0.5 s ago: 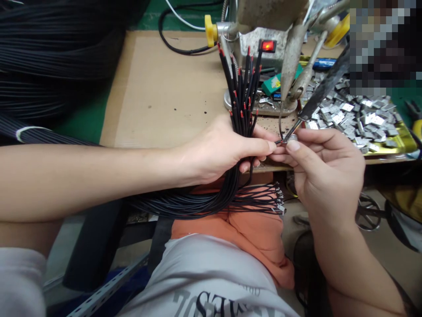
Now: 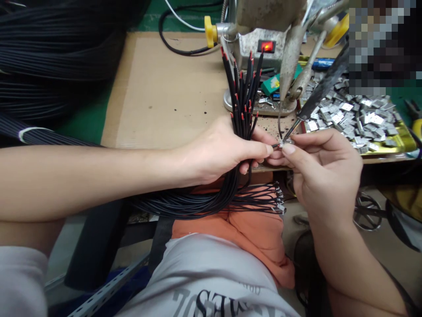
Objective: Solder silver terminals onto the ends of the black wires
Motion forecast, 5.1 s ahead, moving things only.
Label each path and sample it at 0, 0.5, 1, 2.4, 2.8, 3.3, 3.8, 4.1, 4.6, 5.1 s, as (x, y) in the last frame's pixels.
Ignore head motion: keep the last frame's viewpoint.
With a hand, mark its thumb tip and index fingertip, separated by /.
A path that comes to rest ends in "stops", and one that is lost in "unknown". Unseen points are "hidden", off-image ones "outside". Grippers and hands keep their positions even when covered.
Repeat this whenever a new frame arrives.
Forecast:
bundle of black wires with red tips: (243, 134) (242, 133) (243, 133) (251, 154) (256, 165) (248, 156) (249, 155) (247, 153) (245, 142) (244, 132)
small silver terminal: hidden hidden hidden hidden hidden hidden hidden (332, 141) (362, 130) (298, 139)
left hand: (268, 152)/(277, 147) (268, 151)/(278, 145) (270, 151)/(278, 148) (283, 175)/(285, 168) (283, 184)/(286, 187) (279, 178)/(279, 177) (277, 174)/(277, 172) (274, 173)/(280, 163) (272, 162)/(277, 156) (269, 151)/(277, 146)
right hand: (279, 144)/(295, 141) (277, 145)/(295, 144) (277, 145)/(295, 145) (306, 161)/(318, 158) (279, 165)/(282, 164) (288, 173)/(297, 178) (328, 140)/(331, 136) (330, 142)/(329, 133) (362, 130)/(353, 117) (294, 139)/(297, 131)

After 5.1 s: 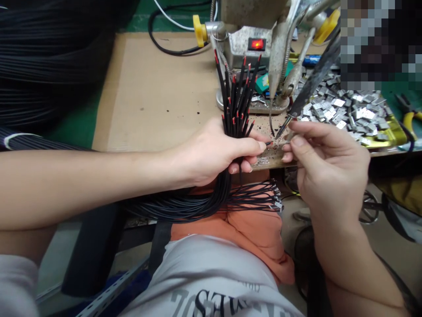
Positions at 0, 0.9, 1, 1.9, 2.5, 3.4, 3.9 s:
small silver terminal: (291, 137) (281, 137) (281, 138) (280, 139) (277, 142) stops
right hand: (287, 136)/(290, 128) (276, 137)/(283, 130) (277, 137)/(285, 130) (276, 138)/(283, 131) (272, 144)/(283, 139) stops

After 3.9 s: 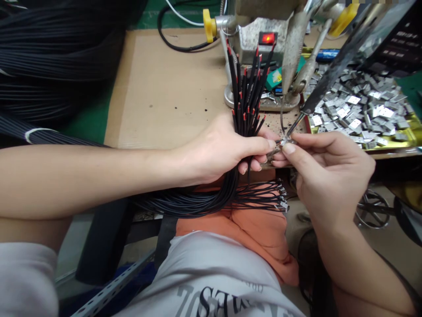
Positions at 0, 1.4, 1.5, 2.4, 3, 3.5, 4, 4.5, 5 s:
bundle of black wires with red tips: (247, 130) (262, 163) (261, 162) (255, 155) (246, 135) (243, 126) stops
small silver terminal: hidden (323, 152) (326, 150) (314, 145) (304, 141) (293, 137) (292, 136) (294, 135) (292, 138)
left hand: (271, 146)/(278, 142) (292, 186)/(292, 187) (289, 183)/(290, 183) (287, 182)/(285, 182) (275, 157)/(280, 146) (271, 150)/(280, 140) (272, 148)/(278, 138) (273, 147)/(280, 138) (270, 150)/(277, 140)
right hand: (281, 141)/(292, 138) (331, 156)/(329, 151) (334, 152)/(332, 146) (282, 177)/(297, 175) (297, 141)/(308, 126) (280, 142)/(298, 130) (284, 136)/(299, 130) (286, 136)/(299, 132) (283, 139)/(299, 135)

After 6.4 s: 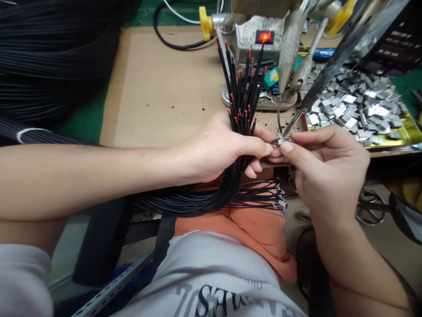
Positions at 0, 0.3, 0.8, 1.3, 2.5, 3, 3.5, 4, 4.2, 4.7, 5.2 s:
bundle of black wires with red tips: (243, 129) (247, 140) (260, 167) (250, 153) (249, 160) (246, 157) (245, 155) (248, 161) (246, 154) (242, 137) (241, 130)
small silver terminal: (284, 141) (296, 148) hidden hidden hidden hidden hidden hidden hidden hidden hidden
small silver terminal: hidden hidden hidden hidden hidden hidden hidden hidden hidden (328, 103) (290, 138)
left hand: (270, 152)/(275, 140) (280, 160)/(280, 155) (287, 199)/(284, 183) (287, 172)/(281, 170) (287, 188)/(281, 184) (281, 180)/(280, 176) (281, 178)/(284, 167) (284, 186)/(277, 180) (279, 172)/(284, 164) (265, 158)/(277, 149) (266, 151)/(279, 142)
right hand: (279, 141)/(294, 140) (284, 150)/(294, 143) (269, 171)/(275, 165) (282, 164)/(289, 170) (276, 172)/(292, 173) (278, 178)/(296, 174) (284, 158)/(292, 166) (292, 152)/(294, 165) (333, 110)/(326, 112) (319, 110)/(325, 105) (283, 140)/(297, 133)

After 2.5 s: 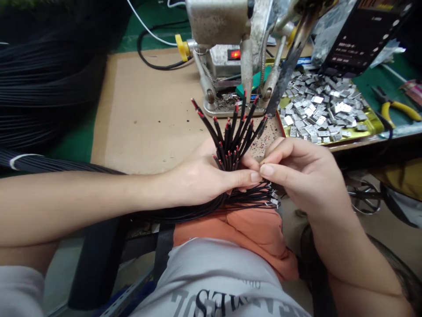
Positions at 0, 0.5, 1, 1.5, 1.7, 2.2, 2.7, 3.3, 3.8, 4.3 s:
bundle of black wires with red tips: (229, 163) (226, 161) (226, 159) (228, 164) (228, 158) (223, 142) (222, 137) stops
small silver terminal: hidden hidden hidden hidden hidden (299, 105) (267, 139) (264, 137) stops
left hand: (265, 185)/(258, 181) (260, 178)/(257, 174) (260, 176)/(261, 166) (263, 183)/(254, 178) (259, 170)/(261, 163) (247, 159)/(256, 150) (246, 153)/(256, 144) (248, 147)/(253, 140) (246, 149)/(253, 140) (245, 152)/(252, 142)
right hand: (252, 171)/(266, 170) (255, 176)/(270, 171) (262, 157)/(269, 164) (266, 151)/(268, 163) (302, 111)/(296, 113) (294, 111)/(297, 106) (260, 141)/(272, 134) (258, 137)/(268, 131) stops

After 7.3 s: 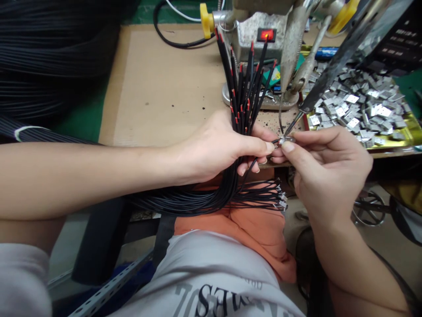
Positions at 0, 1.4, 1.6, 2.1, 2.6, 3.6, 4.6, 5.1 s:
bundle of black wires with red tips: (242, 129) (242, 149) (249, 161) (248, 159) (245, 154) (246, 157) (240, 141) (239, 131)
small silver terminal: hidden hidden hidden hidden hidden hidden (355, 113) (333, 125)
left hand: (269, 151)/(277, 142) (291, 157)/(288, 165) (291, 175)/(295, 177) (285, 181)/(286, 176) (287, 171)/(275, 171) (282, 178)/(276, 184) (272, 162)/(279, 151) (270, 152)/(279, 142)
right hand: (279, 139)/(294, 139) (280, 171)/(291, 180) (270, 171)/(291, 172) (297, 157)/(303, 154) (296, 161)/(298, 164) (283, 164)/(287, 167) (347, 120)/(346, 119) (333, 123)/(337, 120)

